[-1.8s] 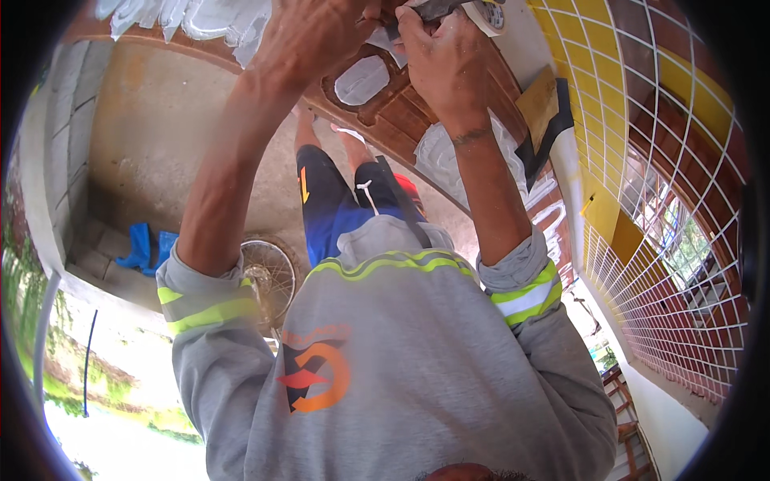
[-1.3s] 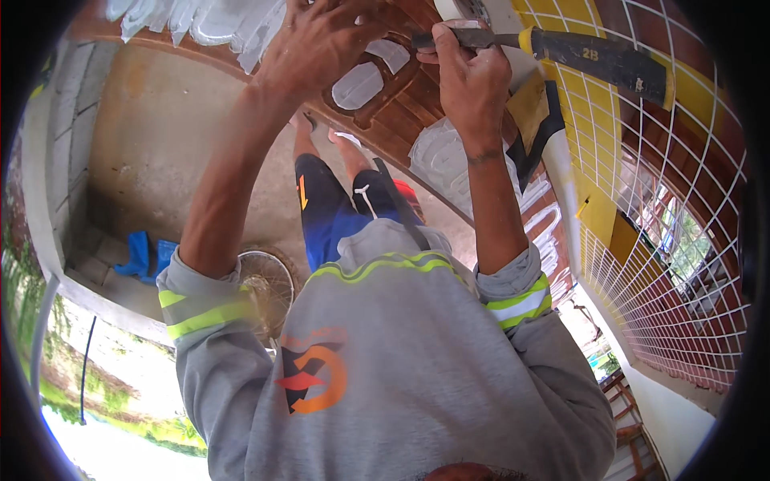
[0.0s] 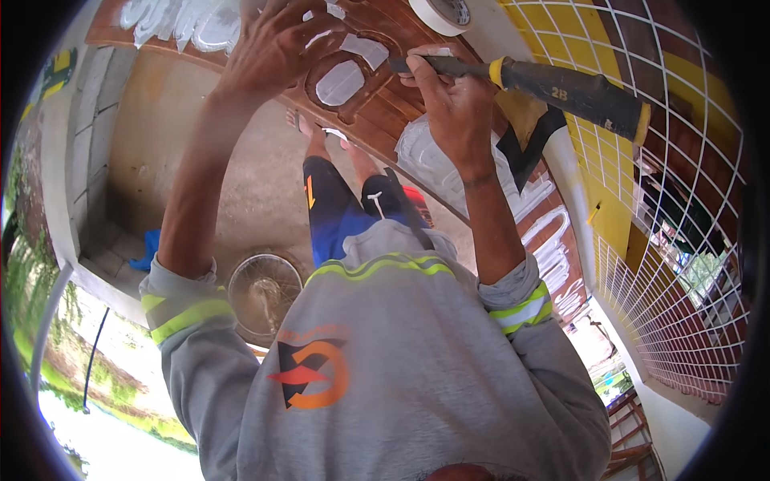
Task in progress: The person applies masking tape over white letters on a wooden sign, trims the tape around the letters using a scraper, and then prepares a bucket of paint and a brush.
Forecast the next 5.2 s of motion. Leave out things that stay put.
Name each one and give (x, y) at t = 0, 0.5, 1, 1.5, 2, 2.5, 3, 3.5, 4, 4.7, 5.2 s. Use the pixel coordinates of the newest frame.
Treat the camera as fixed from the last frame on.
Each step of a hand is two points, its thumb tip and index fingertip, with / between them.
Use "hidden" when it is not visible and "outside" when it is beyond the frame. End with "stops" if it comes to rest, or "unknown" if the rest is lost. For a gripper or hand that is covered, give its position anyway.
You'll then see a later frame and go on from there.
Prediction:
scraper with black and yellow handle: (535, 82) (480, 26) outside (457, 2) outside (484, 19) outside outside outside (479, 6) (485, 33)
left hand: (337, 49)/(342, 31) (348, 34)/(344, 9) (358, 26)/(333, 13) (363, 32)/outside (356, 26)/outside (348, 31)/outside (347, 31)/outside (347, 31)/outside (346, 31)/outside (348, 35)/(318, 1) (308, 27)/(307, 21)
right hand: (417, 56)/(416, 59) (376, 52)/(398, 41) (360, 43)/(373, 35) (365, 43)/(371, 43) (360, 44)/(372, 42) (381, 44)/(386, 43) (370, 39)/(380, 39) (361, 42)/(366, 34) (367, 42)/(375, 36) (385, 42)/(394, 43) (378, 47)/(382, 42)

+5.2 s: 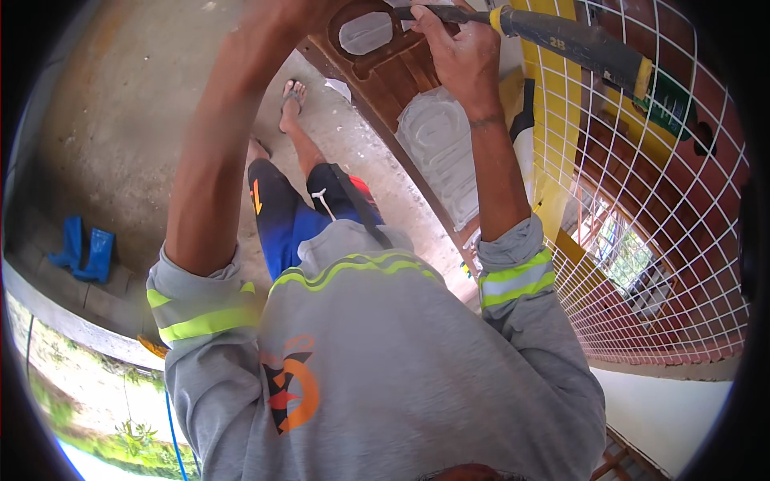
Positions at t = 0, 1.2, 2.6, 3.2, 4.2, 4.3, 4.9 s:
scraper with black and yellow handle: (535, 31) outside (487, 210) (511, 98) (496, 36) (485, 25) outside
left hand: outside outside (376, 30)/(375, 16) (361, 5)/outside (459, 4)/(472, 3) (436, 3)/(445, 2) (139, 164)/(150, 167)
right hand: (426, 8)/(424, 6) outside (470, 170)/(468, 162) (500, 151)/(499, 145) (487, 82)/(496, 88) (484, 65)/(495, 71) (470, 7)/(482, 5)

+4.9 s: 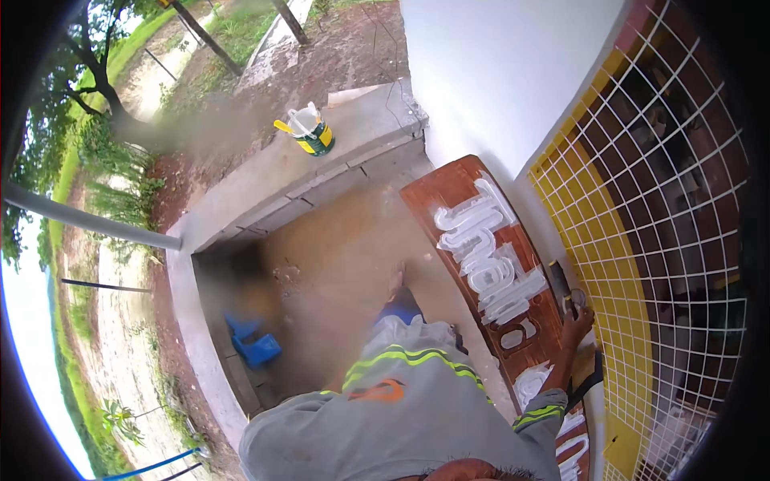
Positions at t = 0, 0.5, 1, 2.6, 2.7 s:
green and yellow paint bucket: (312, 132) (312, 132) (315, 132) (512, 255) (526, 279)
small paintbrush: (313, 112) (313, 112) (320, 114) (401, 427) (397, 431)
left hand: (368, 341)/(370, 347) (301, 157)/(309, 161) (307, 119)/(308, 121) (581, 139)/(553, 141) (603, 178)/(575, 175)
right hand: (572, 308)/(580, 304) (458, 193)/(464, 197) (331, 134)/(341, 128) (390, 407)/(387, 404) (388, 411)/(386, 408)

